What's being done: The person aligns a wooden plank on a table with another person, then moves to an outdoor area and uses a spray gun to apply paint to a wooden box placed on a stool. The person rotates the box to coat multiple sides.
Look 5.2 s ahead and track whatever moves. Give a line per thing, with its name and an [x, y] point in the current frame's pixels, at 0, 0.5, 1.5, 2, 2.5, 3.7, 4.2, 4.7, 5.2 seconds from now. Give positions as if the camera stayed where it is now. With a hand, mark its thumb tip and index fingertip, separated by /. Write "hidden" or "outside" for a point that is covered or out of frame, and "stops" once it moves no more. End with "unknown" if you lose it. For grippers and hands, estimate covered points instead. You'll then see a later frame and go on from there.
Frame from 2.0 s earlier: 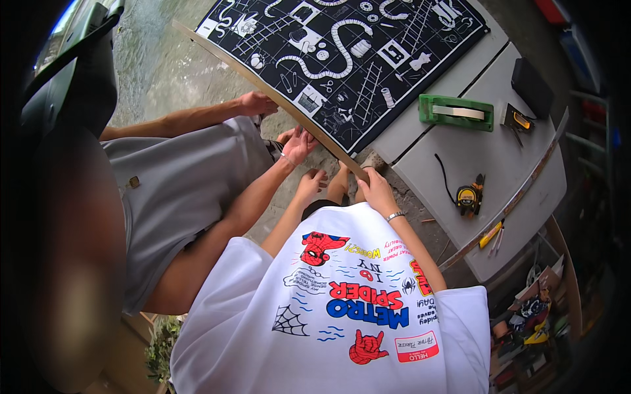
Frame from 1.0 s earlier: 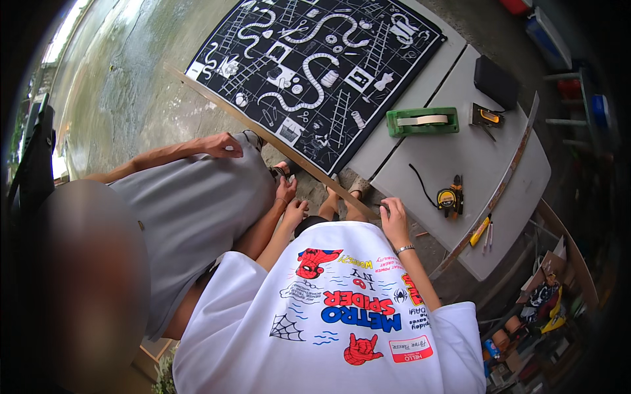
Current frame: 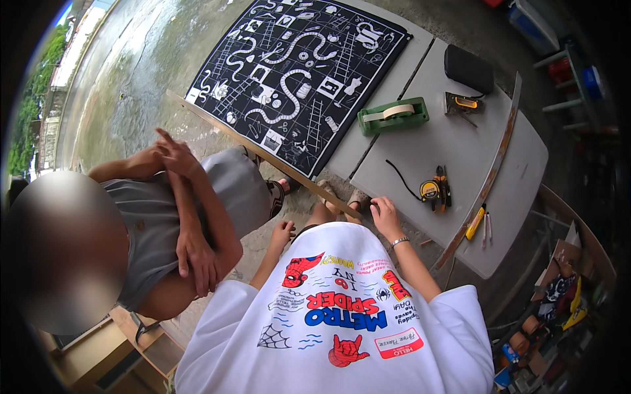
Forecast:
left hand: [292, 221]/[293, 225] [292, 230]/[293, 232] [296, 270]/[298, 271] [293, 241]/[297, 242] [253, 164]/[263, 161] [246, 153]/[251, 146] [245, 152]/[250, 143] [245, 153]/[249, 144] [243, 156]/[246, 148]

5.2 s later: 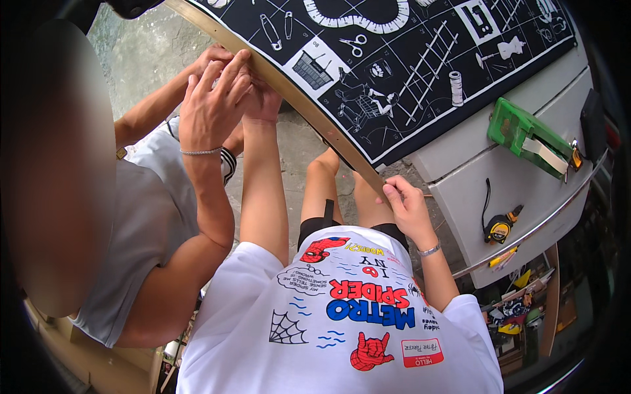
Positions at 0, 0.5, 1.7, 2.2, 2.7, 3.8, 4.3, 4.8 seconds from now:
long thin wooden strip: [266, 71] [265, 69] [290, 64] [301, 75] [296, 72] stops
left hand: [235, 64]/[245, 51] [234, 64]/[244, 53] [340, 160]/[353, 150] [346, 160]/[349, 162] [308, 164]/[312, 168] [291, 174]/[293, 179] [287, 174]/[290, 180] [285, 173]/[288, 178]
right hand: [385, 185]/[383, 190] [384, 189]/[383, 195] [392, 180]/[403, 180] [395, 180]/[410, 170] [342, 199]/[353, 169] [350, 199]/[357, 172] [346, 174]/[339, 169] [356, 187]/[346, 188]

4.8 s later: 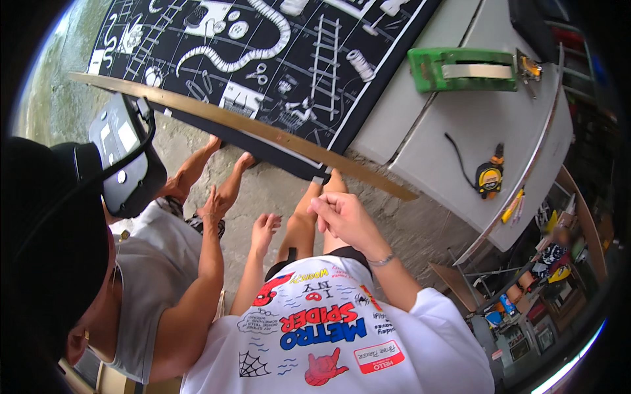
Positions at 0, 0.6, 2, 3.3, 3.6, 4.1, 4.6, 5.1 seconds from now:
long thin wooden strip: [225, 117] [225, 117] [225, 117] [171, 92] [215, 100] [287, 9] [416, 140] hidden
left hand: [272, 213]/[277, 218] [268, 215]/[273, 220] [274, 225]/[280, 228] [247, 234]/[254, 234] [272, 191]/[276, 181] [327, 122]/[400, 89] [310, 271]/[313, 268] [341, 288]/[345, 284]
right hand: [316, 195]/[311, 200] outside outside [368, 163]/[377, 150] [375, 168]/[380, 162] [375, 177]/[382, 173] [358, 223]/[364, 216] [371, 229]/[382, 225]

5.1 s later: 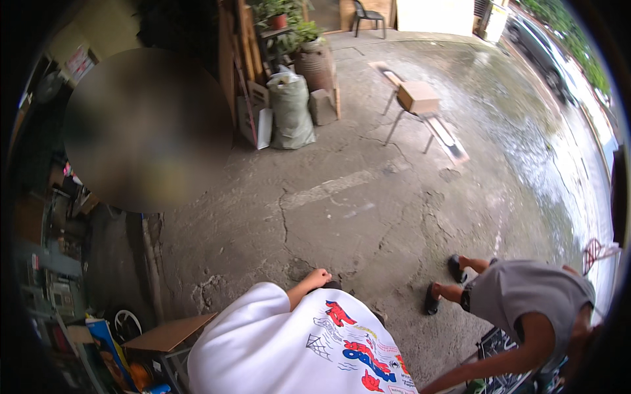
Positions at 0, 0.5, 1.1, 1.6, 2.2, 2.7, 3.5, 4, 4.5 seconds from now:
metal spray gun with cup: hidden hidden hidden hidden outside outside outside outside [262, 32]
red air hose: hidden [261, 90] [261, 90] [261, 90] [261, 90] [261, 90] [221, 56] [197, 37] [219, 79]
left hand: [331, 274]/[327, 278] [247, 257]/[249, 261] [217, 263]/[221, 266] [182, 188]/[182, 192] [217, 54]/[217, 58] outside outside [211, 2]/[213, 7] [252, 55]/[257, 57]
right hand: [393, 338]/[386, 344] [359, 285]/[363, 290] [266, 194]/[272, 197] [251, 184]/[256, 191] [261, 157]/[261, 163] [234, 165]/[233, 172] [231, 147]/[231, 154] [230, 60]/[236, 60] [242, 49]/[265, 47]

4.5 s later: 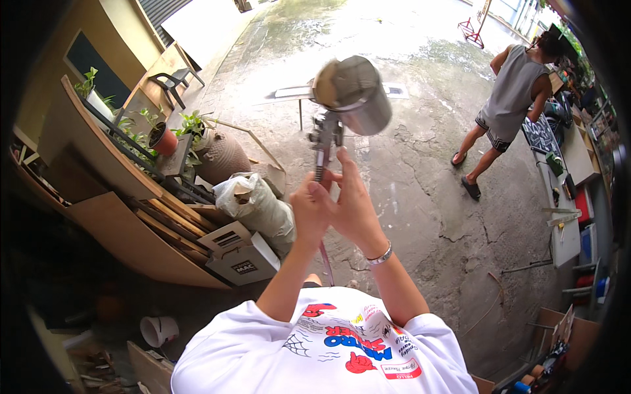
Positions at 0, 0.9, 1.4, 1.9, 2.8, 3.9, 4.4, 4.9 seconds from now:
metal spray gun with cup: [329, 126] [423, 99] [449, 65] [412, 52] [360, 55] [352, 61] [352, 51] [351, 65]
red air hose: [325, 261] [372, 181] [428, 154] [400, 134] [369, 94] [368, 88] [363, 89] [364, 91]
left hand: [328, 179]/[328, 176] [427, 145]/[422, 138] [404, 192]/[400, 193] [365, 172]/[365, 174] [366, 121]/[358, 128] [369, 111]/[360, 117] [364, 109]/[357, 116] [360, 115]/[351, 122]
right hand: [309, 186]/[344, 148] [413, 107]/[418, 112] [443, 72]/[445, 79] [411, 59]/[413, 66] [362, 60]/[367, 64] [354, 66]/[361, 68] [352, 57]/[359, 60] [353, 70]/[359, 72]

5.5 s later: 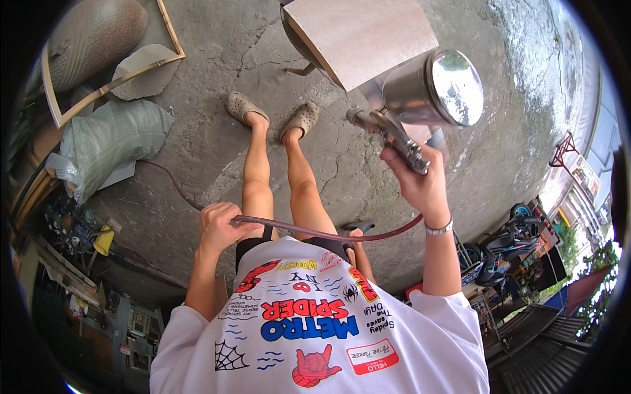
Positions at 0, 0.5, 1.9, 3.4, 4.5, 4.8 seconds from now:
metal spray gun with cup: [396, 130] [470, 64] [400, 103] [453, 53] [424, 51] [458, 33]
red air hose: [315, 233] [326, 203] [307, 223] [317, 201] [303, 208] [312, 194]
left hand: [262, 226]/[233, 224] [272, 213]/[245, 214] [263, 219]/[234, 217] [265, 207]/[237, 209] [255, 210]/[227, 210] [258, 205]/[232, 205]
right hand: [385, 150]/[391, 142] [456, 70]/[455, 86] [385, 122]/[391, 123] [438, 61]/[438, 78] [408, 61]/[413, 73] [443, 39]/[447, 62]

